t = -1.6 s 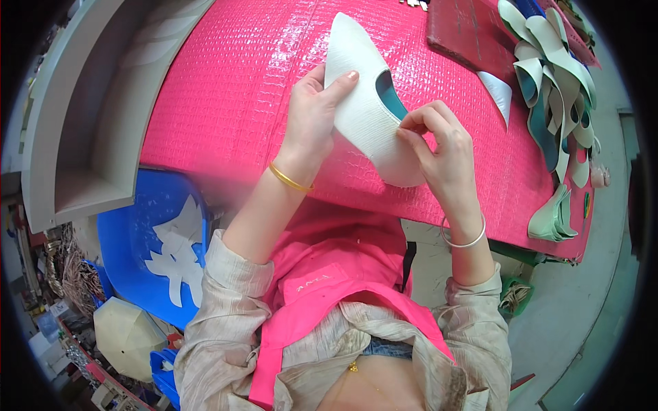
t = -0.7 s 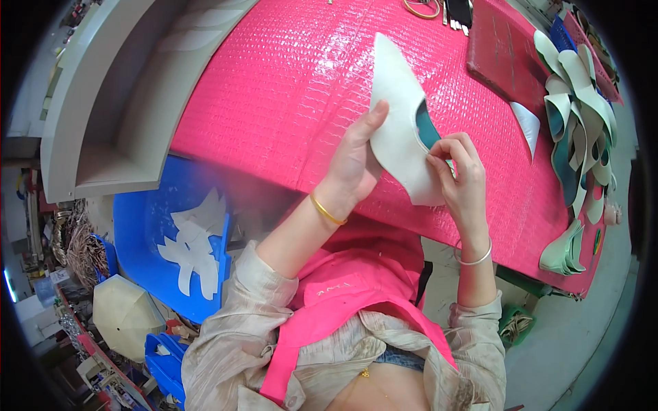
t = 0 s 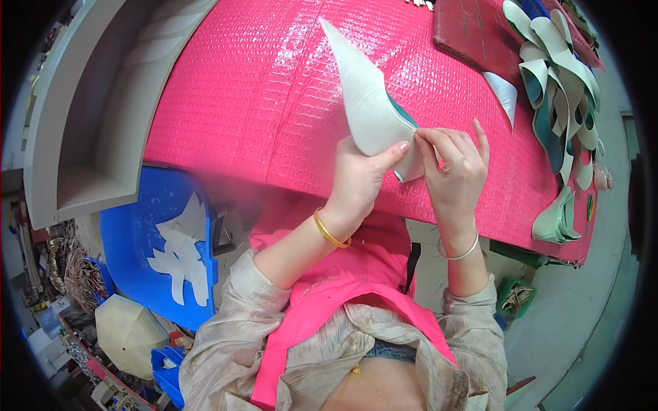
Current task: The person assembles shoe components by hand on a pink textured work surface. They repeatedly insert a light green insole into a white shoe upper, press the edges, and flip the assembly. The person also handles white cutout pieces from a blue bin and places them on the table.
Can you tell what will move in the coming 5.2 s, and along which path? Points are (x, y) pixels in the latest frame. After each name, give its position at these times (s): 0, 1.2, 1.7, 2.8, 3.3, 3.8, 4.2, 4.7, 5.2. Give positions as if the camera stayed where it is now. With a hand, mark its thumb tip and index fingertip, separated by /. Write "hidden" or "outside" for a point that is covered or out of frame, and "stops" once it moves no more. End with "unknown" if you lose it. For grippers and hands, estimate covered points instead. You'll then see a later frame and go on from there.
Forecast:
white shoe upper with teal and green lining: (374, 108) (373, 115) (367, 113) (378, 155) (368, 193) (357, 203) (360, 203) (362, 201) (356, 199)
white triangular toe reinforcement: (504, 95) (504, 95) (504, 95) (504, 95) (524, 103) (359, 156) (360, 149) (361, 143) (356, 148)
left hand: (404, 142)/(403, 128) (378, 121)/(385, 112) (365, 116)/(371, 103) (399, 112)/(399, 104) (347, 160)/(350, 135) (323, 130)/(332, 147) (335, 142)/(328, 153) (342, 170)/(362, 147) (291, 191)/(314, 171)
right hand: (424, 139)/(426, 137) (465, 151)/(468, 147) (442, 166)/(447, 164) (443, 223)/(436, 202) (523, 97)/(524, 93) (373, 134)/(367, 141) (372, 134)/(380, 146) (374, 141)/(401, 148) (389, 193)/(384, 160)

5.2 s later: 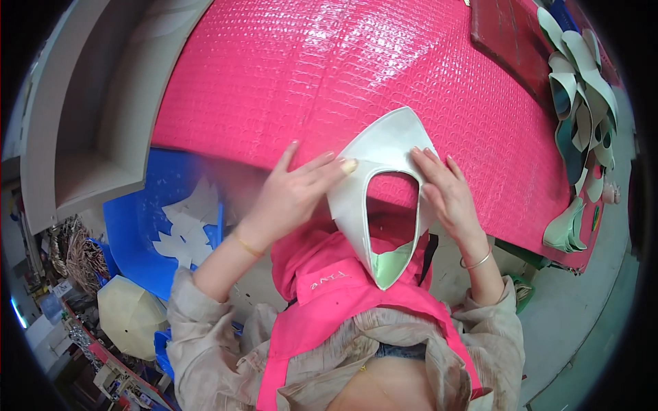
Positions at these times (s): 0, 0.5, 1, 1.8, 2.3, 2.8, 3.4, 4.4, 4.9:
white shoe upper with teal and green lining: (385, 193) (388, 85) (353, 78) (353, 78) (353, 78) (353, 78) (381, 78) (469, 10) (467, 30)
white triangular toe reinforcement: (389, 140) (387, 27) (381, 49) (381, 49) (381, 49) (381, 49) (403, 54) hidden hidden
long white heel reinforcement strip: (163, 23) (163, 23) (161, 22) (151, 20) (129, 3) (140, 48) (537, 152) (534, 72) (531, 46)
left hand: (320, 183)/(348, 163) (202, 29)/(206, 19) (178, 23)/(179, 24) (155, 19)/(152, 20) (127, 7)/(125, 8) unknown
right hand: (420, 191)/(418, 156) (427, 57)/(421, 23) (442, 69)/(431, 51) (433, 89)/(425, 75) (330, 84)/(301, 67) (157, 78)/(145, 16) (541, 157)/(538, 126) (524, 81)/(527, 54) (499, 92)/(550, 72)

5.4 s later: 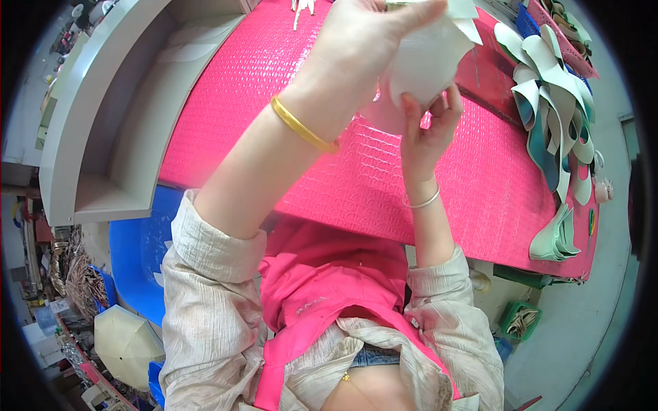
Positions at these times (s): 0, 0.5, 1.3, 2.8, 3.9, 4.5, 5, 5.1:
white shoe upper with teal and green lining: (393, 80) (402, 88) (358, 112) (326, 91) (380, 93) (344, 81) (366, 103) (344, 93)
long white heel reinforcement strip: (430, 57) (463, 138) (372, 153) (319, 98) (394, 114) (310, 72) hidden hidden
left hand: (435, 1)/(440, 24) (400, 152)/(407, 136) (366, 171)/(363, 142) (275, 66)/(308, 76) (395, 170)/(396, 155) (325, 101)/(281, 89) (298, 68)/(344, 71) (241, 66)/(299, 37)
right hand: (405, 91)/(438, 76) (453, 143)/(469, 121) (365, 131)/(371, 121) (338, 120)/(327, 117) (434, 102)/(402, 101) (308, 126)/(311, 108) (394, 32)/(379, 54) (376, 72)/(362, 82)

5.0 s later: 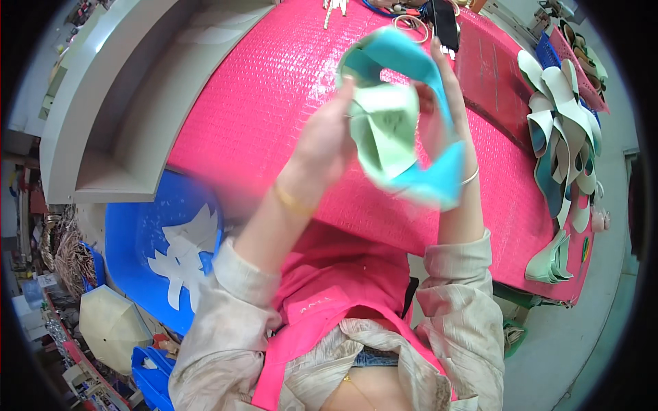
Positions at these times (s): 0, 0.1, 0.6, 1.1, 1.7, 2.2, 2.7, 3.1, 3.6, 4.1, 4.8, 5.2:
white shoe upper with teal and green lining: (401, 115) (384, 103) (421, 123) (430, 109) (419, 128) (408, 162) (423, 142) (425, 140) (403, 157) (383, 145) stops
left hand: (342, 70)/(384, 80) (292, 57)/(360, 41) (397, 43)/(438, 77) (408, 178)/(418, 166) (387, 161)/(414, 144) (368, 265)/(378, 248) (430, 177)/(438, 157) (432, 163)/(433, 157) (397, 192)/(395, 188) (398, 167)/(391, 162) (403, 198)/(411, 178) (420, 197)/(428, 179)
right hand: (437, 51)/(418, 69) (412, 86)/(395, 92) (499, 76)/(486, 62) (475, 80)/(463, 91) (464, 65)/(449, 73) (430, 175)/(444, 164) (457, 162)/(446, 141) (471, 161)/(470, 159) (431, 189)/(430, 185) (422, 171)/(419, 161) (421, 163)/(422, 156) (439, 163)/(437, 157)

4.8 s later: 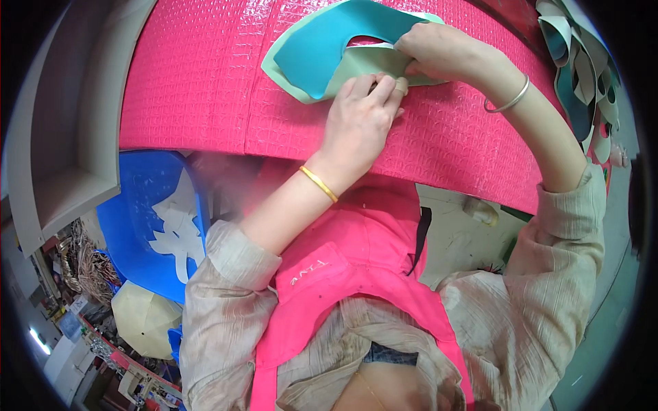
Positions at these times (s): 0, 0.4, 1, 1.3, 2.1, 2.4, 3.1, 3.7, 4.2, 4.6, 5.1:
white shoe upper with teal and green lining: (347, 51) (351, 51) (422, 30) (448, 33) (444, 34) (484, 33) (399, 38) (393, 34) (378, 36) (376, 40) (380, 35)
left hand: (396, 113)/(402, 85) (420, 110)/(427, 84) (445, 104)/(444, 90) (445, 106)/(444, 95) (466, 97)/(468, 79) (432, 98)/(426, 96) (403, 121)/(410, 92) (362, 126)/(369, 114) (378, 125)/(379, 92) (377, 124)/(381, 93) (385, 117)/(390, 89)
right hand: (413, 66)/(413, 58) (438, 64)/(435, 58) (454, 45)/(442, 33) (471, 66)/(461, 54) (473, 61)/(468, 47) (480, 72)/(470, 61) (419, 74)/(401, 57) (428, 89)/(409, 59) (397, 77)/(385, 52) (398, 68)/(387, 51) (402, 72)/(390, 52)

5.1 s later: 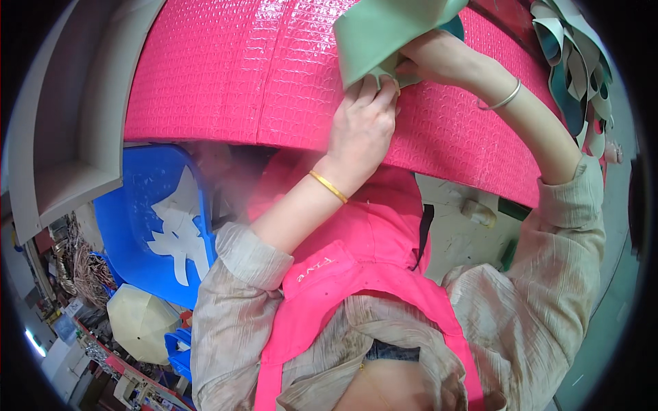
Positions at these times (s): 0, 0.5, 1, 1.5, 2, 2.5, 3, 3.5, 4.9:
white shoe upper with teal and green lining: (389, 36) (389, 39) (398, 38) (416, 38) (425, 39) (420, 22) (431, 70) (448, 52) (430, 79)
left hand: (393, 112)/(398, 85) (415, 112)/(416, 85) (423, 104)/(425, 81) (434, 103)/(430, 83) (453, 102)/(448, 74) (364, 88)/(358, 76) (418, 149)/(431, 117) (449, 117)/(461, 111) (401, 77)/(399, 69)
right hand: (407, 71)/(397, 53) (421, 71)/(400, 51) (426, 54)/(412, 43) (437, 55)/(423, 37) (439, 67)/(419, 49) (386, 88)/(375, 54) (475, 140)/(475, 136) (506, 36)/outside (452, 87)/(438, 69)

